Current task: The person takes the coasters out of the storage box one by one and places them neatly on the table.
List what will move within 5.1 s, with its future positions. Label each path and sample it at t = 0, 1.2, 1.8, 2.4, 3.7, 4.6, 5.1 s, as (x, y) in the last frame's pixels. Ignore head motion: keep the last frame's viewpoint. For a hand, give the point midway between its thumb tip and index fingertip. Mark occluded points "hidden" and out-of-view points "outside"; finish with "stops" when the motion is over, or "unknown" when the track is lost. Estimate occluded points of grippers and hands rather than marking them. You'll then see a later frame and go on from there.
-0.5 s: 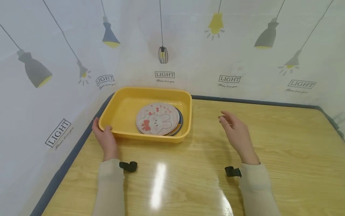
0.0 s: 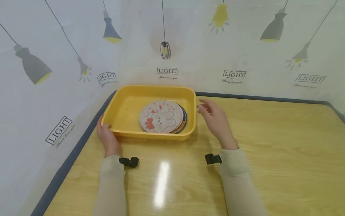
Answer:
right hand: (198, 103) (174, 114) (174, 123) (173, 124) (170, 121) (174, 110) (173, 115)

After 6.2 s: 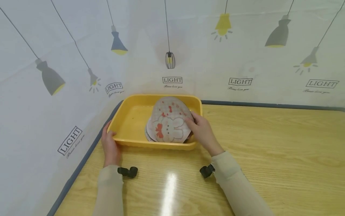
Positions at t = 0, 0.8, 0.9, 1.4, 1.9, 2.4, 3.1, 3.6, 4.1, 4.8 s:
pink bunny coaster with red bow: (171, 121) (188, 121) (191, 124) (199, 127) (200, 130) (199, 131) (199, 131) (199, 131) (200, 130) (203, 130)
right hand: (184, 115) (196, 112) (198, 111) (206, 123) (209, 133) (211, 136) (211, 137) (210, 136) (212, 135) (217, 130)

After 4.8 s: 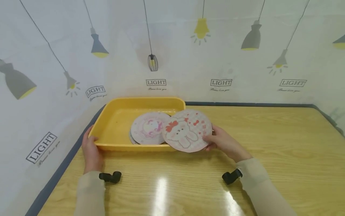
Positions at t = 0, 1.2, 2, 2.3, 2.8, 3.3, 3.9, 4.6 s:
pink bunny coaster with red bow: (187, 131) (206, 121) (237, 116) (249, 114) (271, 114) (294, 115) (298, 123) (294, 122)
right hand: (200, 130) (219, 125) (247, 123) (257, 125) (275, 124) (292, 125) (298, 126) (295, 125)

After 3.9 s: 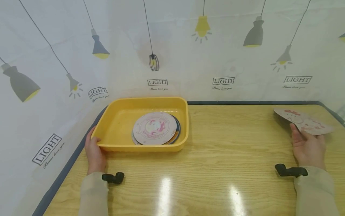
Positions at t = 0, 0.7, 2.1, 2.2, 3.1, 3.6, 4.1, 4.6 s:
pink bunny coaster with red bow: (303, 122) (298, 120) (295, 121) (296, 121) (295, 123) (296, 124) (295, 127) (295, 127)
right hand: (303, 124) (299, 123) (292, 123) (293, 123) (290, 122) (283, 121) (279, 121) (278, 120)

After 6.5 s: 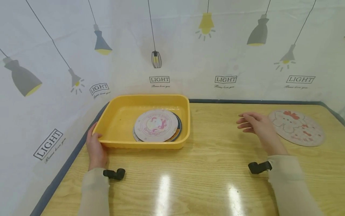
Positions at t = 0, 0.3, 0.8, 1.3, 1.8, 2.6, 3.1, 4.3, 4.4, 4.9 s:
right hand: (239, 115) (229, 115) (212, 121) (197, 127) (187, 136) (175, 139) (174, 129) (166, 133) (166, 134) (165, 131)

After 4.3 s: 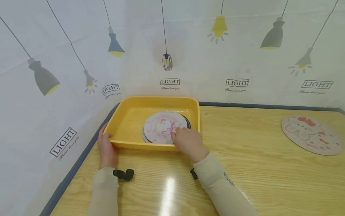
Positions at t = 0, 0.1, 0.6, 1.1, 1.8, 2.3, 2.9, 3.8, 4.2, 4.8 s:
right hand: (176, 135) (176, 136) (174, 133) (176, 128) (176, 127) (176, 124) (177, 126) (178, 123) stops

